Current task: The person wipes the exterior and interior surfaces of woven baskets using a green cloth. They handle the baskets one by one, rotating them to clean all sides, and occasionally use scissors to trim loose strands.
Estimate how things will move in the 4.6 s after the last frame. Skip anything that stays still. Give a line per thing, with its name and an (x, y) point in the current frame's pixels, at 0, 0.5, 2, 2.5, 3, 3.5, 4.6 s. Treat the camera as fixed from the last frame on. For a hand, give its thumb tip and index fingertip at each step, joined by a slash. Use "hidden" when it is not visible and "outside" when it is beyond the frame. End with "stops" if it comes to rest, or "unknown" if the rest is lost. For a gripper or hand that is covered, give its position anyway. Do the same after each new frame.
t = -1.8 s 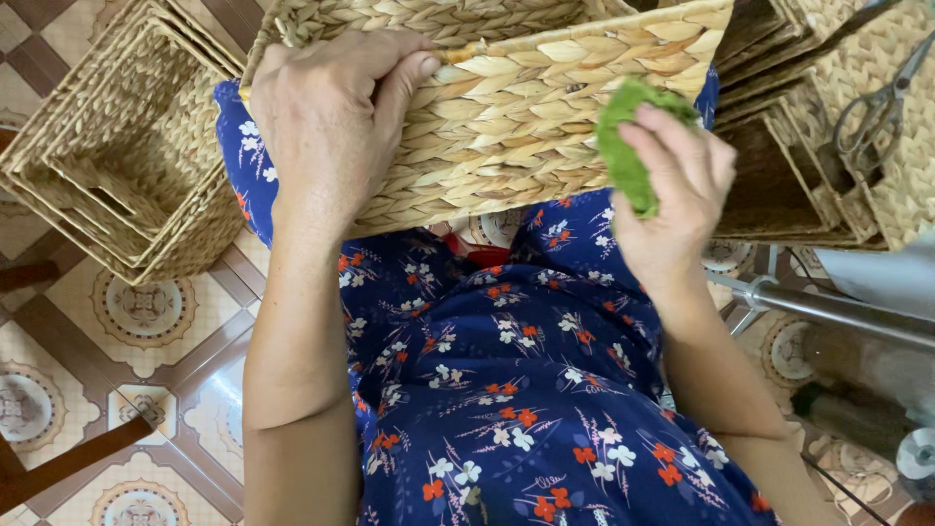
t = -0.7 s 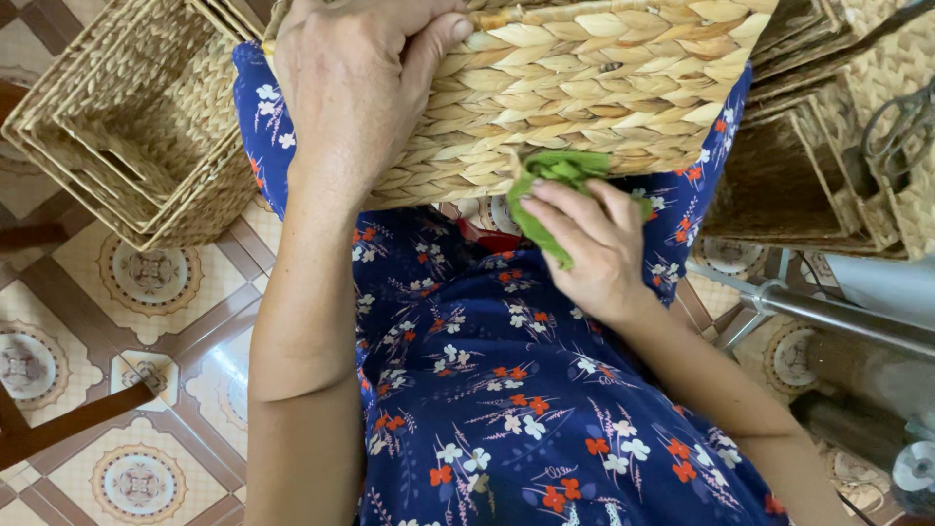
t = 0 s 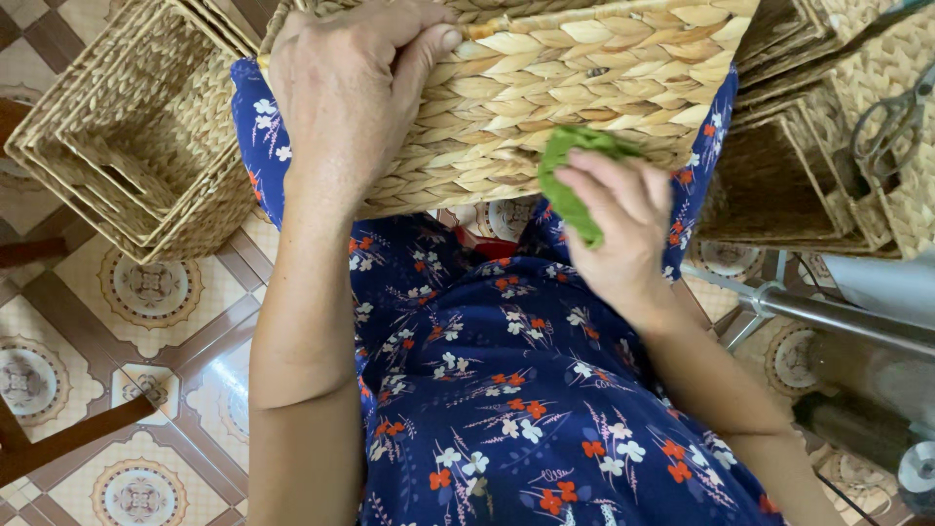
rectangular woven basket: (508, 91) (511, 84) (497, 70) (499, 87) (515, 86) (516, 84) (522, 84)
green cloth: (577, 172) (501, 142) outside (831, 41) stops
metal scissors: (894, 129) (894, 129) (894, 129) (771, 152) (664, 172) (571, 189) (553, 197)
left hand: (445, 35)/(438, 22) (451, 31)/(435, 22) (479, 141)/(490, 119) (497, 190)/(510, 150) (474, 166)/(462, 152) (478, 164)/(475, 145) (493, 160)/(483, 138)
right hand: (570, 210)/(568, 170) (499, 184)/(490, 138) (855, 8)/outside unknown

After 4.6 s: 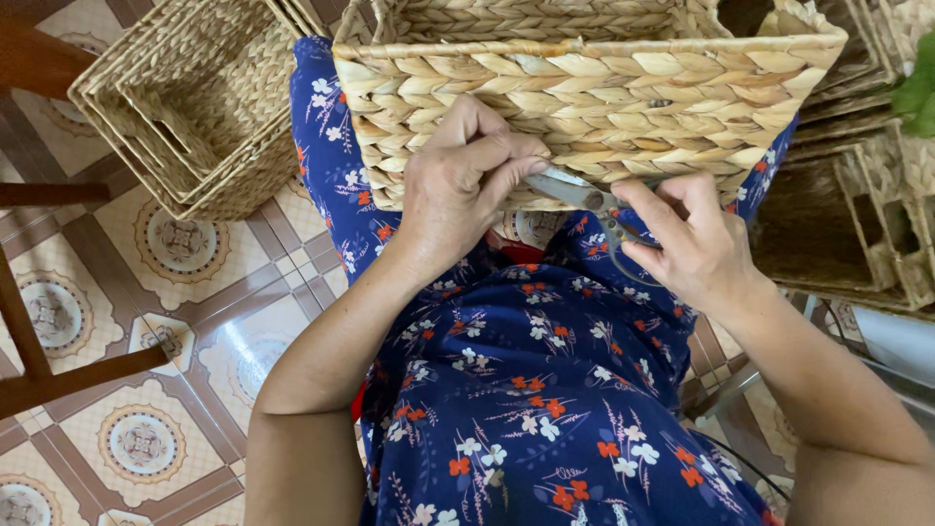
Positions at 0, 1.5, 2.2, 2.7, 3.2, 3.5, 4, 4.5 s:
rectangular woven basket: (581, 95) (571, 88) (562, 92) (562, 92) (562, 92) (558, 84) (563, 82) (566, 90)
green cloth: (917, 88) outside outside (872, 223) (819, 199) (709, 97) (737, 95) (691, 135)
metal scissors: (602, 207) outside stops
left hand: (545, 166)/(538, 144) (555, 57)/(537, 51) (583, 69)/(583, 25) (770, 200)/(794, 154) (606, 165)/(615, 133) (506, 51)/(495, 39) (502, 37)/(496, 32) (504, 36)/(496, 29)
right hand: (627, 244)/(623, 189) outside outside (908, 246)/outside (799, 213)/(870, 178) (638, 126)/(641, 89) (686, 133)/(698, 97) (662, 165)/(658, 139)

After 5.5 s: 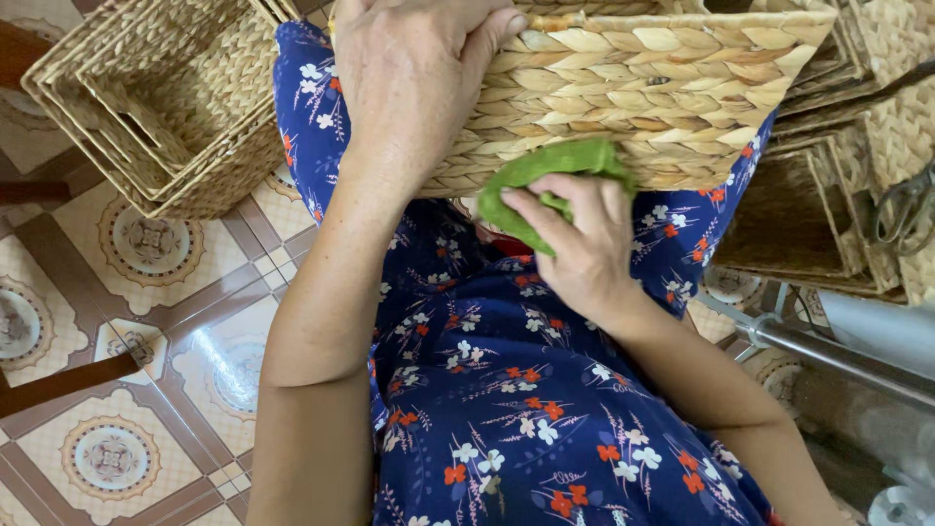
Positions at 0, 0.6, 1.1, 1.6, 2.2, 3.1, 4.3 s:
rectangular woven basket: (577, 91) (565, 88) (536, 80) (726, 79) (619, 107) (599, 98) (614, 105)
green cloth: (552, 178) (647, 184) (734, 205) (773, 190) (831, 168) (623, 135) (717, 175)
left hand: (515, 21)/(502, 5) (523, 22)/(508, 3) (854, 60)/(820, 21) outside (477, 50)/(456, 89) (460, 34)/(470, 81) (457, 3)/(475, 64)
right hand: (541, 223)/(517, 195) (620, 204)/(623, 181) (735, 201)/(762, 165) (906, 119)/(913, 56) (840, 160)/(923, 112) (562, 154)/(564, 113) (661, 195)/(678, 166)

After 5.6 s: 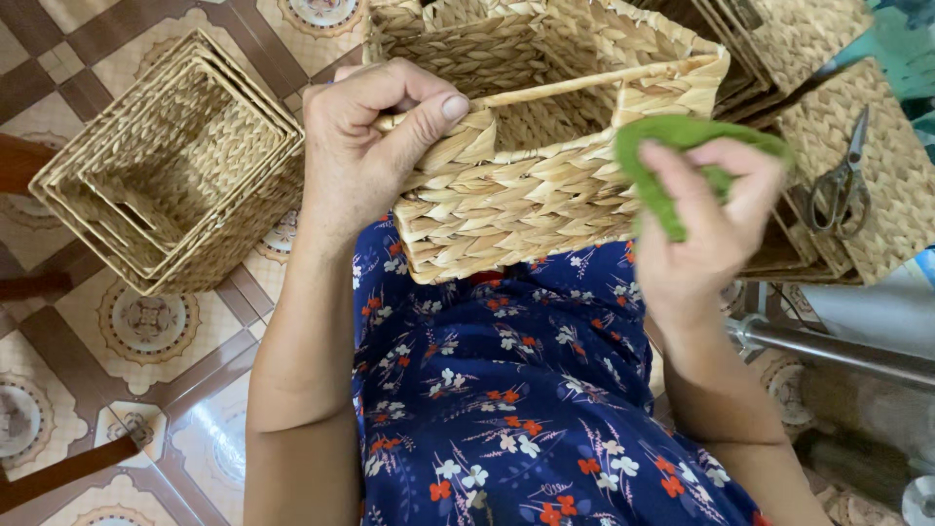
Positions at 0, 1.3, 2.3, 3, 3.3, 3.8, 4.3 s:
rectangular woven basket: (544, 143) (507, 136) (515, 147) (542, 148) (540, 148) (533, 149) (539, 135)
green cloth: (687, 161) (580, 196) (483, 246) (604, 207) (680, 179) (695, 176) (656, 193)
left hand: (459, 100)/(450, 107) (452, 91)/(445, 100) (442, 81)/(443, 90) (455, 83)/(451, 90) (454, 93)/(452, 96) (445, 73)/(439, 80) (441, 46)/(428, 82)
right hand: (635, 179)/(646, 154) (545, 223)/(531, 204) (471, 287)/(433, 279) (574, 221)/(561, 207) (655, 200)/(653, 172) (689, 181)/(696, 151) (631, 212)/(622, 191)

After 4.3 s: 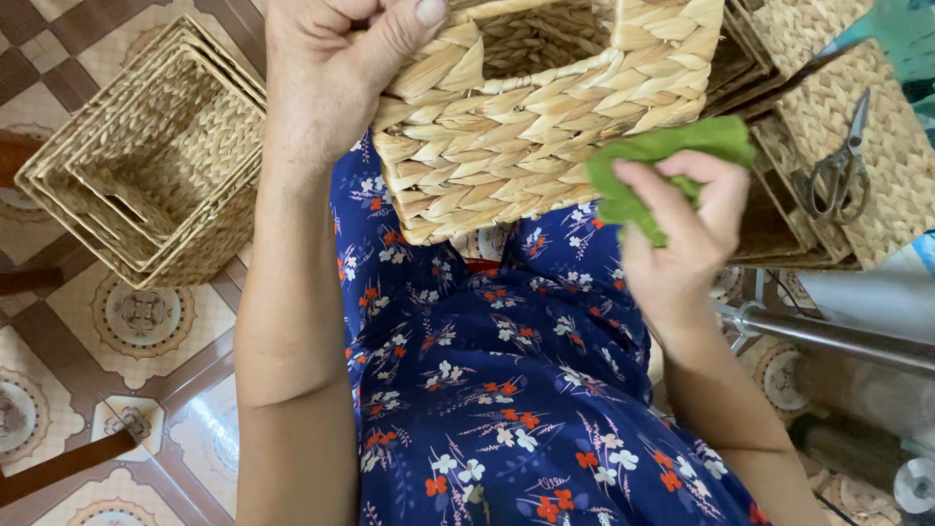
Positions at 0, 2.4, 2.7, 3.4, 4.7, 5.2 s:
rectangular woven basket: (541, 105) (463, 88) (477, 85) (542, 92) (535, 70) (532, 73)
green cloth: (660, 168) (592, 230) (600, 219) (659, 184) (578, 27) (468, 28)
right hand: (634, 189)/(626, 165) (621, 151)/(596, 141) (622, 149)/(615, 131) (690, 94)/(693, 71) (531, 67)/(513, 37) (431, 58)/(401, 19)

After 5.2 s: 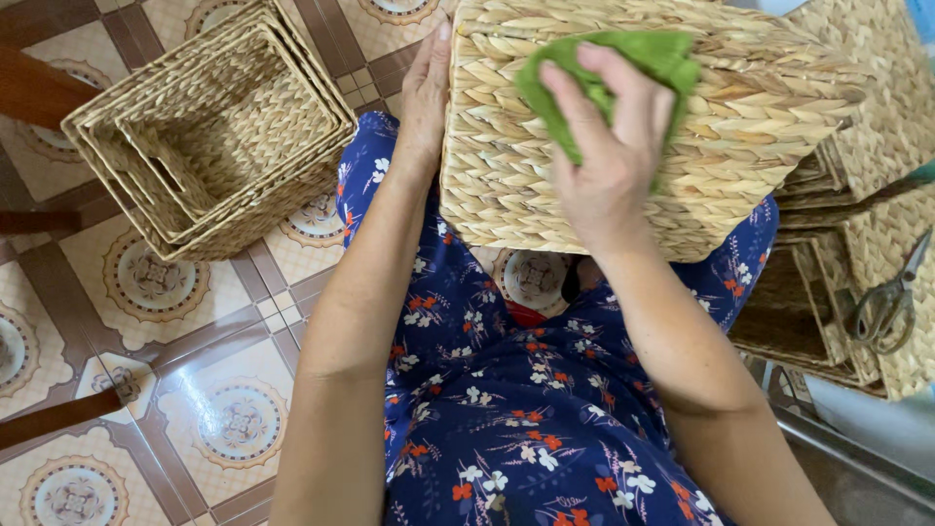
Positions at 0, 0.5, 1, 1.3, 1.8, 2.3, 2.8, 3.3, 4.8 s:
rectangular woven basket: (631, 129) (632, 130) (639, 126) (627, 121) (637, 122) (629, 119) (623, 129) (624, 129) (598, 125)
green cloth: (606, 85) (524, 99) (684, 130) (534, 143) (623, 186) (713, 173) (733, 130) (699, 135) (610, 118)
left hand: (441, 36)/(462, 21) (439, 37)/(466, 26) (443, 39)/(459, 22) (424, 39)/(433, 13) (683, 97)/(709, 40) (671, 63)/(675, 33) (612, 50)/(621, 23) (557, 19)/outside (404, 51)/(417, 21)
right hand: (557, 102)/(551, 66) (481, 124)/(465, 83) (627, 146)/(632, 114) (495, 173)/(483, 139) (569, 213)/(582, 195) (666, 199)/(681, 174) (693, 149)/(717, 108) (647, 155)/(670, 121) (553, 142)/(550, 122)

